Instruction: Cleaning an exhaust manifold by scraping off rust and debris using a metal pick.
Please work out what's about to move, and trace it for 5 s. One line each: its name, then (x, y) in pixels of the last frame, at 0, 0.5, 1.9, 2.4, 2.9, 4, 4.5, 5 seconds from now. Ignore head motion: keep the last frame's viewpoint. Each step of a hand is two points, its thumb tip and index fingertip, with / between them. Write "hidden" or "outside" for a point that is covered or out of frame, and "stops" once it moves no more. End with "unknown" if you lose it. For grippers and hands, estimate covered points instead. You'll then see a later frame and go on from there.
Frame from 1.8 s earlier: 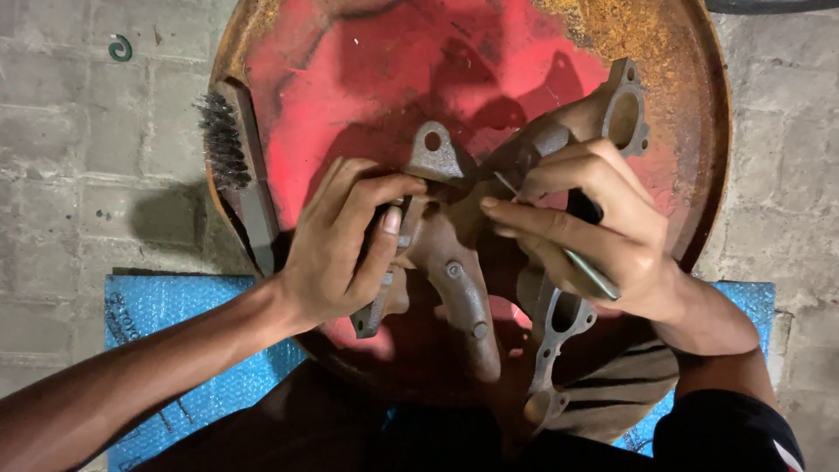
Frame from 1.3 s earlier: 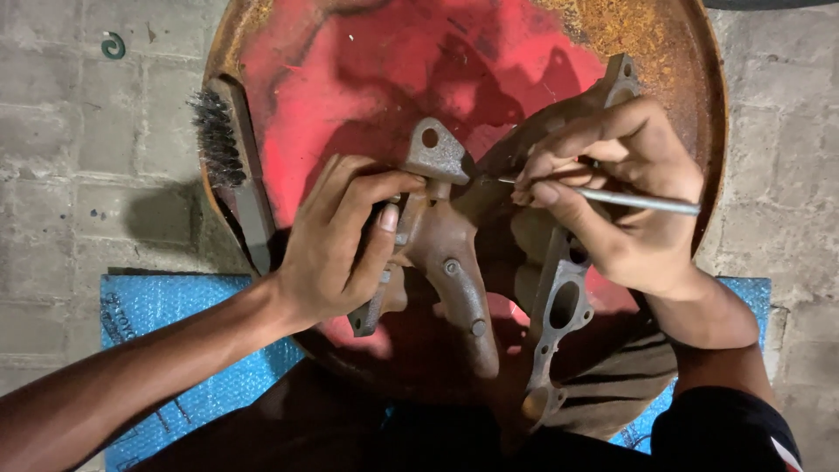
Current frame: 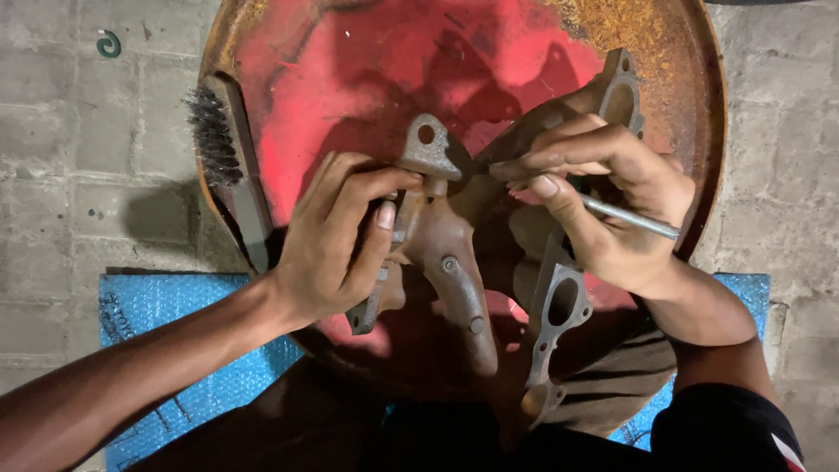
thin metal pick with wire-bristle tip: (581, 201) (616, 167) (611, 168) (548, 202) (561, 202) (552, 231) (540, 265) (524, 272)
right hand: (533, 185)/(547, 161) (573, 170)/(606, 133) (563, 179)/(596, 144) (501, 196)/(504, 176) (510, 198)/(517, 183) (516, 211)/(505, 195) (502, 267)/(497, 244) (486, 274)/(475, 252)

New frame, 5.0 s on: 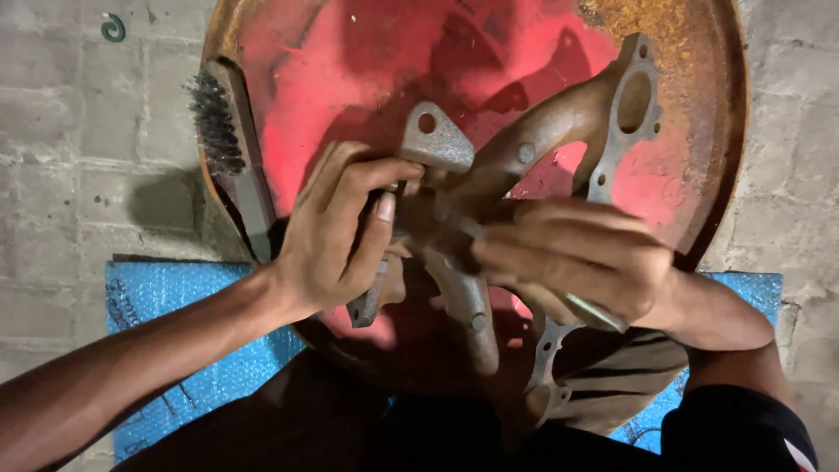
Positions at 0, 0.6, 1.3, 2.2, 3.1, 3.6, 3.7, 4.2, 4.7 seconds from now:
thin metal pick with wire-bristle tip: (535, 270) (548, 256) (531, 258) (525, 255) (530, 255) (542, 263) (544, 240) (525, 256) (528, 255)
right hand: (495, 271)/(484, 248) (502, 259)/(497, 233) (484, 265)/(484, 231) (489, 255)/(485, 234) (492, 251)/(486, 232) (497, 255)/(491, 239) (510, 223)/(503, 211) (489, 254)/(486, 236) (497, 261)/(490, 241)

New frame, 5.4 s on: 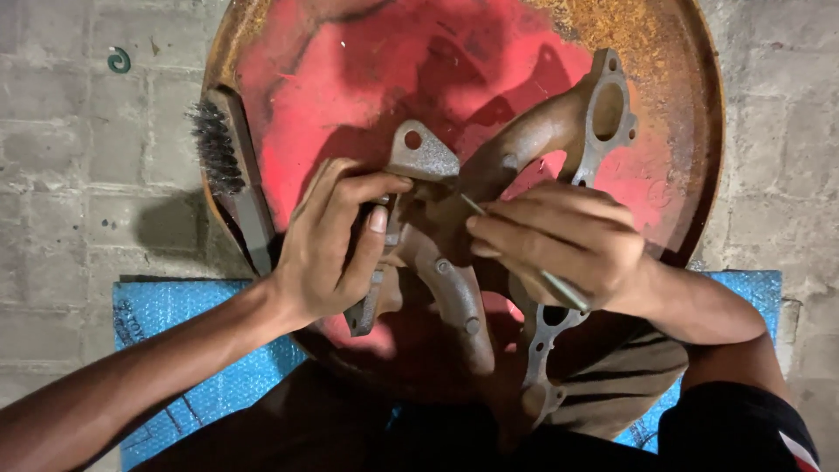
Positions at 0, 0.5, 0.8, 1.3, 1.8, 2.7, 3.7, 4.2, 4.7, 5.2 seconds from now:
thin metal pick with wire-bristle tip: (516, 245) (521, 242) (518, 276) (529, 253) (521, 255) (502, 269) (500, 245) (506, 248) (498, 240) (497, 245)
left hand: (383, 215)/(395, 183) (383, 215)/(395, 182) (379, 215)/(393, 185) (380, 215)/(395, 183) (384, 214)/(398, 183) (383, 217)/(380, 158) (409, 237)/(395, 156) (415, 242)/(396, 158) (416, 236)/(383, 154) (412, 242)/(388, 172)
right hand: (484, 241)/(481, 228) (490, 234)/(486, 222) (485, 274)/(481, 254) (496, 261)/(486, 240) (492, 249)/(485, 235) (471, 296)/(468, 255) (457, 275)/(463, 229) (455, 259)/(468, 231) (453, 258)/(453, 225) (453, 272)/(462, 239)

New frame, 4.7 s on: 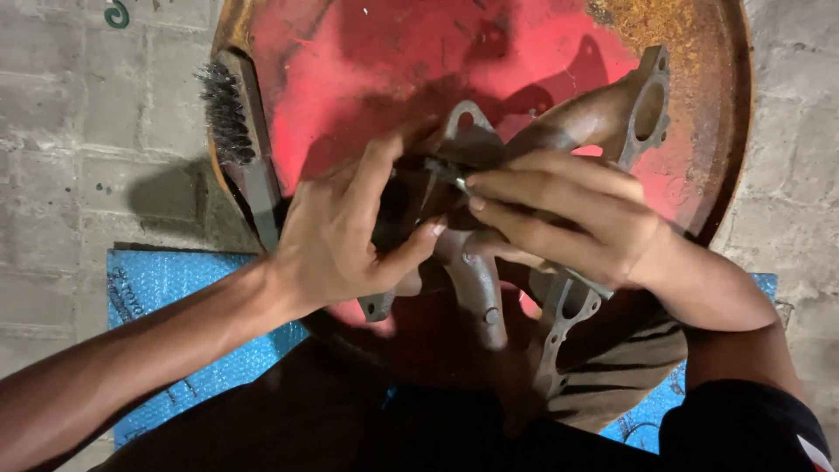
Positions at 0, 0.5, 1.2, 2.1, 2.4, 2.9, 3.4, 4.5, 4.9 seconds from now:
thin metal pick with wire-bristle tip: (522, 229) (522, 235) (523, 234) (563, 251) (554, 249) (544, 241) (546, 234) (556, 232) (523, 236)
left hand: (434, 221)/(406, 131) (428, 227)/(407, 152) (423, 227)/(404, 156) (419, 220)/(402, 160) (418, 221)/(401, 155) (420, 219)/(404, 156) (420, 222)/(406, 162) (422, 217)/(399, 167) (423, 218)/(402, 154)
right hand: (472, 246)/(476, 211) (472, 260)/(485, 227) (474, 241)/(481, 214) (484, 235)/(515, 221) (487, 222)/(514, 227) (485, 197)/(526, 225) (489, 211)/(514, 213) (488, 218)/(493, 195) (464, 240)/(477, 207)

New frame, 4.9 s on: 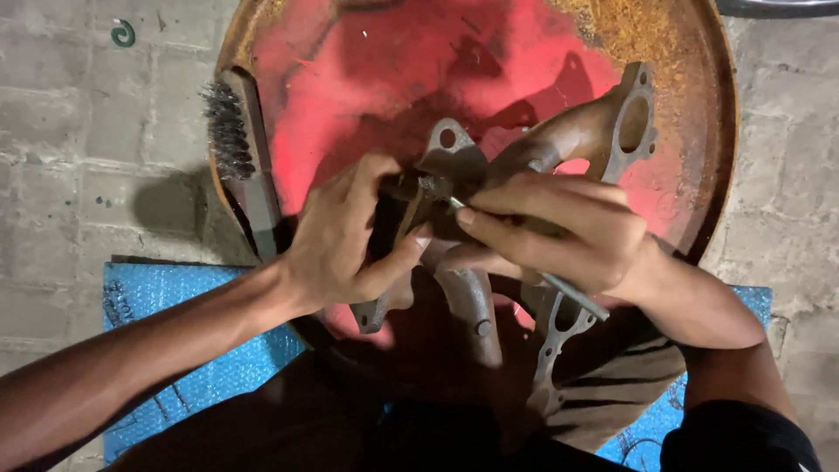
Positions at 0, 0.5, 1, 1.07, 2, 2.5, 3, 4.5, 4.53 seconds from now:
thin metal pick with wire-bristle tip: (516, 254) (546, 262) (541, 261) (560, 271) (553, 265) (554, 274) (565, 287) (561, 255) (554, 253)
left hand: (420, 237)/(399, 175) (430, 238)/(408, 187) (437, 240)/(414, 177) (437, 240)/(414, 175) (433, 244)/(415, 177) (431, 245)/(410, 186) (430, 245)/(414, 185) (433, 242)/(402, 186) (434, 243)/(401, 187)
right hand: (459, 258)/(471, 226) (477, 244)/(512, 240) (476, 231)/(520, 242) (487, 224)/(531, 254) (481, 231)/(526, 247) (471, 272)/(488, 238) (482, 273)/(500, 238) (487, 297)/(492, 237) (493, 302)/(489, 234)

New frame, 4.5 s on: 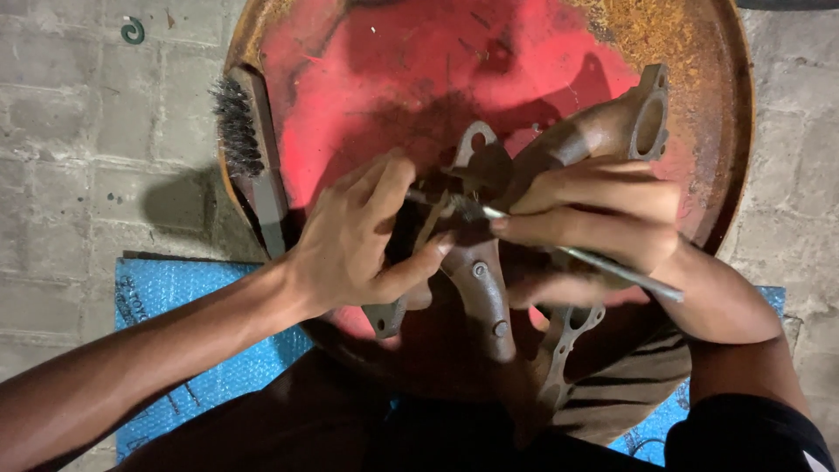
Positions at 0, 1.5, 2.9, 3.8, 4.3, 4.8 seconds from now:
thin metal pick with wire-bristle tip: (568, 250) (557, 275) (540, 264) (547, 267) (564, 283) (546, 271)
right hand: (504, 299)/(501, 231) (487, 281)/(498, 255) (482, 262)/(497, 246) (490, 265)/(511, 252) (488, 270)/(521, 272) (486, 260)/(509, 257)

